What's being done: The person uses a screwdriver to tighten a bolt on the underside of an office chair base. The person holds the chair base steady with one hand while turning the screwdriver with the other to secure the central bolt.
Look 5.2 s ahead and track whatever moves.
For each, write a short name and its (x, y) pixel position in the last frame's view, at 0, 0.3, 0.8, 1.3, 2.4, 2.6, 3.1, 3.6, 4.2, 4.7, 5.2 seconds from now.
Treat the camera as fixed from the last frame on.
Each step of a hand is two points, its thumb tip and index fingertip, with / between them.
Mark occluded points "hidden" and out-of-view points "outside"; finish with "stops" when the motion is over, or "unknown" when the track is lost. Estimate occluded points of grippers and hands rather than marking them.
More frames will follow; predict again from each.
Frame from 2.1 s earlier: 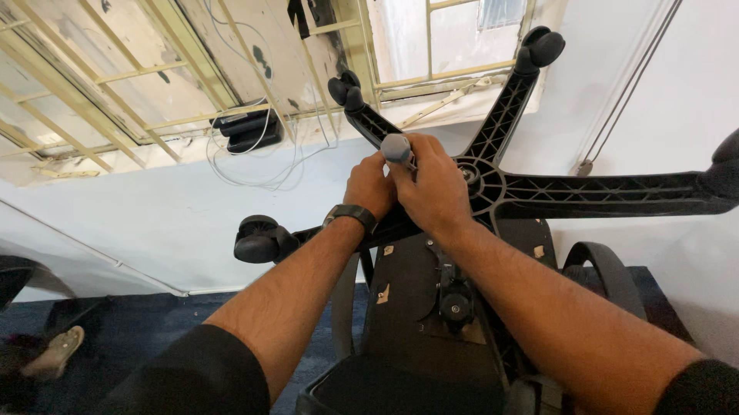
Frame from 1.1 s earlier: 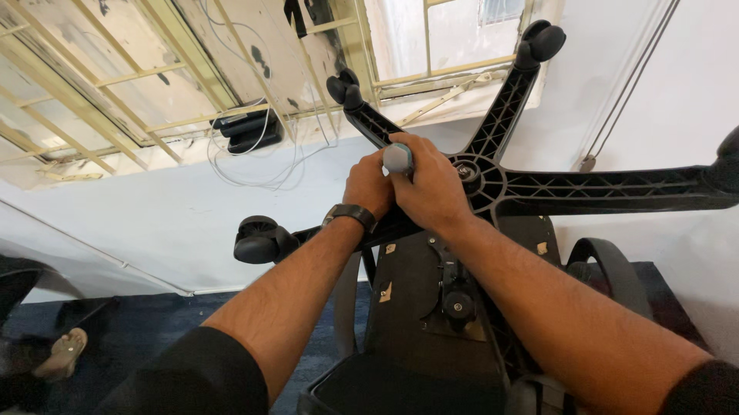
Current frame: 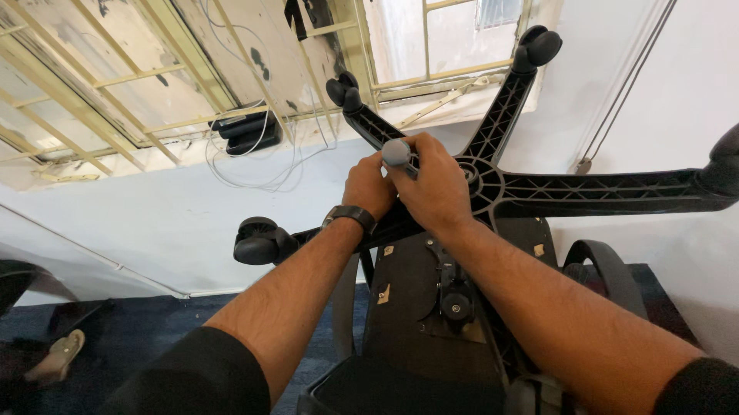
teal and grey screwdriver: (397, 156) (395, 156) (395, 152) (390, 148) (391, 153) (394, 152) (385, 160) (386, 163) (394, 169) (382, 155) (390, 143)
right hand: (389, 160)/(406, 144) (390, 164)/(402, 146) (393, 164)/(404, 139) (391, 157)/(397, 128) (388, 164)/(403, 144) (390, 163)/(398, 131) (378, 167)/(392, 149) (375, 171)/(383, 139) (376, 174)/(376, 149) (381, 162)/(380, 130) (387, 153)/(392, 138)

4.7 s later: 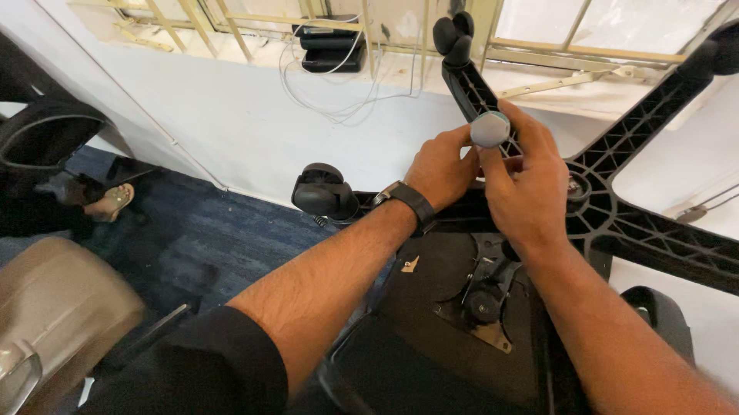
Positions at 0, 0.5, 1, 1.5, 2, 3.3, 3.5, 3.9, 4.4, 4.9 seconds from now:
teal and grey screwdriver: (490, 131) (503, 119) (510, 134) (511, 132) (509, 142) (490, 144) (491, 152) (489, 146) (485, 142) (488, 156)
left hand: (480, 147)/(487, 129) (488, 154)/(492, 135) (489, 149)/(496, 132) (490, 157)/(496, 137) (493, 156)/(497, 138) (485, 154)/(480, 153) (491, 158)/(488, 147) (491, 159)/(476, 156) (496, 149)/(475, 153) (493, 166)/(486, 149)
right hand: (485, 140)/(500, 100) (496, 131)/(509, 114) (498, 142)/(512, 113) (501, 141)/(518, 125) (498, 140)/(517, 115) (487, 149)/(521, 126) (485, 157)/(497, 119) (487, 156)/(498, 116) (485, 158)/(499, 121) (476, 163)/(488, 126)

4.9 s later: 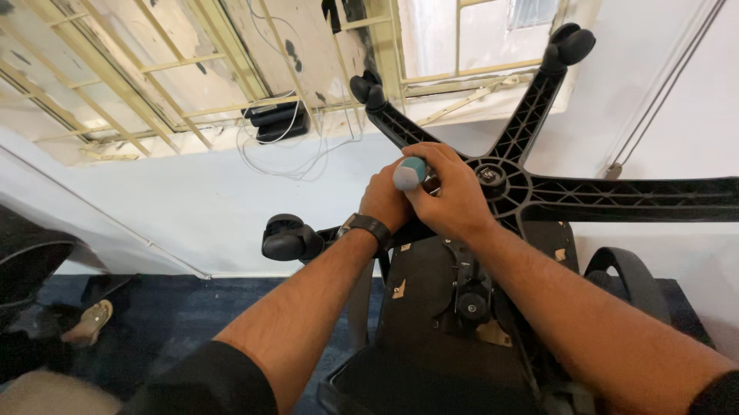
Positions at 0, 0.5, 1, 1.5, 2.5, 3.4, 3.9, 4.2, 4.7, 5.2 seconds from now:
teal and grey screwdriver: (411, 173) (414, 153) (413, 162) (417, 169) (417, 159) (420, 166) (412, 164) (410, 165) (411, 172) (406, 180)
left hand: (426, 181)/(419, 169) (414, 176)/(413, 160) (415, 175)/(416, 166) (414, 176)/(421, 158) (412, 172)/(414, 163) (415, 173)/(419, 155) (413, 174)/(415, 159) (413, 175)/(414, 160) (413, 182)/(416, 160) (412, 189)/(422, 152)
right hand: (404, 180)/(405, 151) (405, 165)/(417, 141) (413, 171)/(425, 158) (407, 175)/(414, 149) (409, 170)/(426, 158) (409, 168)/(426, 152) (409, 171)/(411, 146) (409, 175)/(416, 149) (409, 179)/(413, 149) (414, 182)/(421, 152)

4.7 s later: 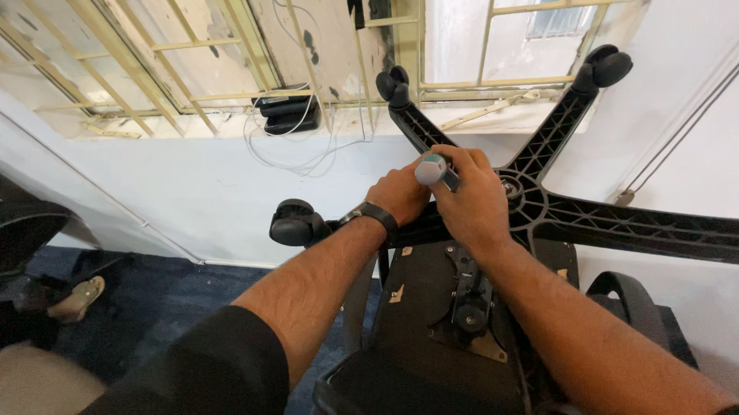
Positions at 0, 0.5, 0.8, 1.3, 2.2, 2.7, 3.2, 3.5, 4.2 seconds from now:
teal and grey screwdriver: (432, 169) (425, 178) (430, 182) (436, 174) (438, 171) (446, 181) (442, 173) (443, 171) (434, 178)
left hand: (429, 181)/(434, 159) (428, 188)/(441, 152) (429, 189)/(434, 162) (427, 183)/(441, 152) (429, 187)/(440, 157) (439, 179)/(458, 154) (446, 187)/(461, 153) (444, 188)/(460, 153) (423, 189)/(427, 172)
right hand: (429, 177)/(436, 147) (434, 180)/(444, 151) (440, 186)/(428, 152) (429, 180)/(443, 158) (437, 178)/(445, 152) (434, 174)/(456, 149) (444, 180)/(454, 157) (449, 185)/(453, 156) (441, 179)/(441, 153)

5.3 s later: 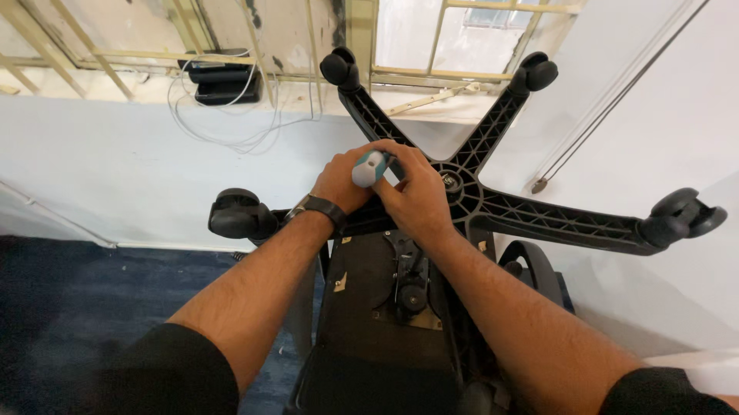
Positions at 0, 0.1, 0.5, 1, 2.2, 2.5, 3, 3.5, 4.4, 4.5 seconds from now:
teal and grey screwdriver: (371, 168) (371, 168) (377, 164) (383, 170) (375, 173) (380, 178) (378, 169) (380, 169) (393, 141) (392, 135)
right hand: (371, 174)/(374, 143) (370, 171)/(377, 141) (378, 172)/(383, 140) (385, 178)/(379, 140) (376, 179)/(370, 148) (383, 182)/(369, 146) (384, 177)/(382, 147) (378, 183)/(388, 148) (385, 159)/(395, 142) (385, 153)/(398, 141)

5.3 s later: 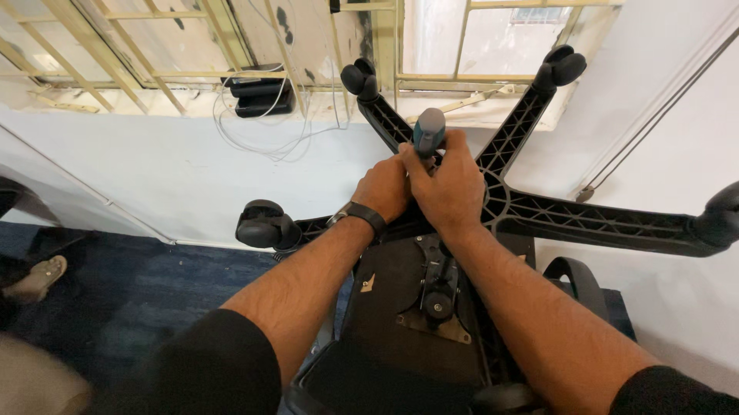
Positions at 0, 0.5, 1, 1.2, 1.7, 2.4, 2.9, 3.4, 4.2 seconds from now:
right hand: (407, 153)/(437, 147) (414, 152)/(436, 146) (411, 156)/(439, 133) (409, 154)/(447, 145) (418, 155)/(436, 133) (412, 152)/(436, 146) (417, 155)/(452, 133) (416, 152)/(448, 155) (420, 157)/(436, 138)

